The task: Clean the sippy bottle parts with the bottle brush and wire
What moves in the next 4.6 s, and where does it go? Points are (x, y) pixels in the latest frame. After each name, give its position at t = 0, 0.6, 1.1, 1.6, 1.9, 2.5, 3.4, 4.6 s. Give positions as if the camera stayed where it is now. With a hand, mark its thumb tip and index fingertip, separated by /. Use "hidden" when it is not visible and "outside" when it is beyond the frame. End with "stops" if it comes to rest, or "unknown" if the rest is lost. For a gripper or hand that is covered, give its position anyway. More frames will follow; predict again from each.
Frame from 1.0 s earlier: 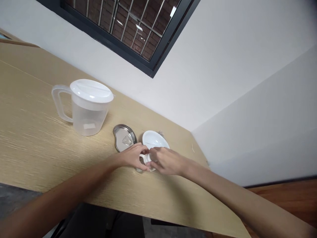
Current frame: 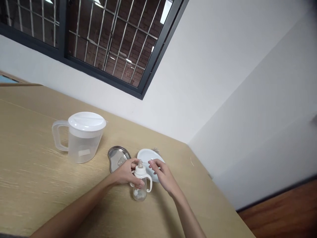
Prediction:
clear dome bottle cap: (121, 161) (121, 161) (123, 162) (149, 150) (161, 166) (148, 178) stops
white screw collar ring: (141, 171) (143, 182) (144, 181) (145, 181) stops
clear silicone nipple: (141, 164) (144, 179) (145, 178) (147, 178) stops
left hand: (144, 185)/(143, 164) (141, 200)/(146, 175) (142, 199)/(145, 175) unknown
right hand: (150, 160)/(148, 166) (129, 155)/(131, 153) (121, 158)/(127, 156) (145, 149)/(147, 144) (158, 173)/(156, 161) (153, 190)/(145, 172) (172, 174)/(166, 174) (153, 180)/(157, 170)

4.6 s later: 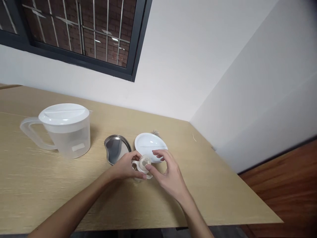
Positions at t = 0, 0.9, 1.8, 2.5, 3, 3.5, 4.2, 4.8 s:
left hand: (147, 180)/(142, 163) (145, 179)/(141, 164) (146, 178)/(141, 165) (146, 178)/(143, 159) (145, 182)/(143, 156) (141, 178)/(141, 155) (131, 147)/(126, 158) (132, 149)/(127, 159)
right hand: (149, 165)/(153, 154) (146, 162)/(147, 158) (145, 163)/(146, 158) (171, 139)/(171, 148) (181, 138)/(180, 139) (177, 141)/(174, 145) (175, 141)/(172, 143) (173, 141)/(172, 150)

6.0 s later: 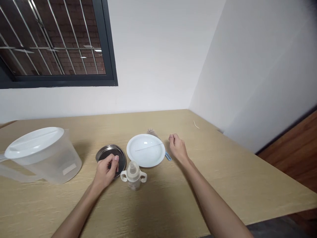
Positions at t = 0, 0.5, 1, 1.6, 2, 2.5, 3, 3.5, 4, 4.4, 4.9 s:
clear dome bottle cap: (133, 169) (133, 169) (133, 169) (133, 169) (133, 169) (133, 170) (134, 169) (132, 169) (148, 154) (157, 146) (147, 154)
left hand: (118, 158)/(116, 169) (120, 161)/(114, 172) (118, 161)/(118, 166) (117, 162)/(117, 171) (132, 184)/(131, 160) (133, 183)/(136, 171) (135, 183)/(137, 178) (135, 182)/(136, 177) (137, 187)/(138, 172) (135, 186)/(137, 164) (134, 186)/(137, 166)
right hand: (171, 136)/(169, 140) (169, 135)/(174, 146) (173, 135)/(172, 138) (170, 137)/(175, 146) (144, 171)/(147, 160) (127, 186)/(134, 167) (129, 177)/(136, 167) (129, 178)/(133, 166) (143, 160)/(148, 145) (151, 148)/(160, 139) (144, 158)/(147, 145)

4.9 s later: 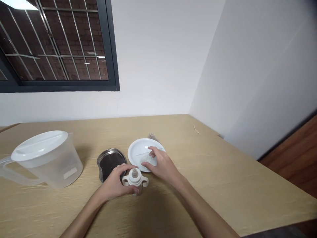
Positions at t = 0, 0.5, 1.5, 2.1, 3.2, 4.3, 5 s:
white screw collar ring: (135, 177) (135, 176) (135, 176) (136, 175) (137, 177) (139, 167) (137, 168)
clear silicone nipple: (135, 172) (135, 172) (134, 173) (135, 172) (137, 173) (142, 162) (140, 162)
left hand: (136, 191)/(138, 170) (136, 191)/(138, 171) (136, 190)/(137, 171) (137, 187)/(139, 177) (140, 193)/(140, 176) (140, 191)/(139, 175) (136, 177)/(134, 174)
right hand: (145, 163)/(148, 149) (144, 164)/(147, 159) (134, 183)/(139, 166) (130, 183)/(137, 173) (144, 171)/(145, 149) (140, 171)/(141, 155) (140, 168)/(141, 156)

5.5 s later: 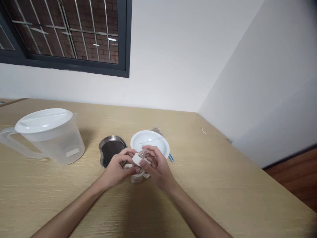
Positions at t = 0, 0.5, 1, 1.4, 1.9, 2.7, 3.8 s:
white screw collar ring: (139, 159) (139, 159) (140, 156) (145, 153) (160, 141) (173, 135) (154, 142)
clear silicone nipple: (142, 154) (143, 153) (140, 157) (139, 161) (127, 154) (143, 145) hidden
left hand: (140, 170)/(138, 168) (140, 170)/(137, 170) (140, 169)/(137, 170) (140, 169)/(137, 170) (136, 161)/(134, 162) (143, 147)/(139, 146) (152, 147)/(152, 138)
right hand: (141, 161)/(143, 149) (143, 159)/(144, 149) (145, 154)/(141, 150) (152, 147)/(145, 147) (168, 137)/(162, 137) (180, 132)/(172, 133) (154, 147)/(158, 135)

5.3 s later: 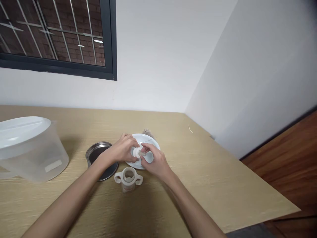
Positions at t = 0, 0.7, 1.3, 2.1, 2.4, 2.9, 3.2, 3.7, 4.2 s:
white screw collar ring: (137, 152) (137, 151) (136, 153) (137, 147) (136, 147) (135, 144) (133, 142) (131, 142) (129, 142)
thin cleaning wire: hidden hidden hidden (143, 148) (141, 150) (149, 153) (146, 153) stops
left hand: (136, 157)/(140, 153) (136, 157)/(140, 151) (136, 158)/(141, 152) (137, 154)/(138, 146) (137, 153)/(138, 145) (135, 151)/(135, 141) (136, 150)/(133, 139) (133, 148)/(130, 139) (131, 148)/(129, 139)
right hand: (144, 156)/(141, 145) (144, 155)/(142, 145) (143, 156)/(138, 148) (148, 152)/(144, 151) (145, 153)/(141, 152) (155, 147)/(157, 157) (153, 147)/(155, 154) (153, 147)/(155, 153) (153, 147)/(151, 147)

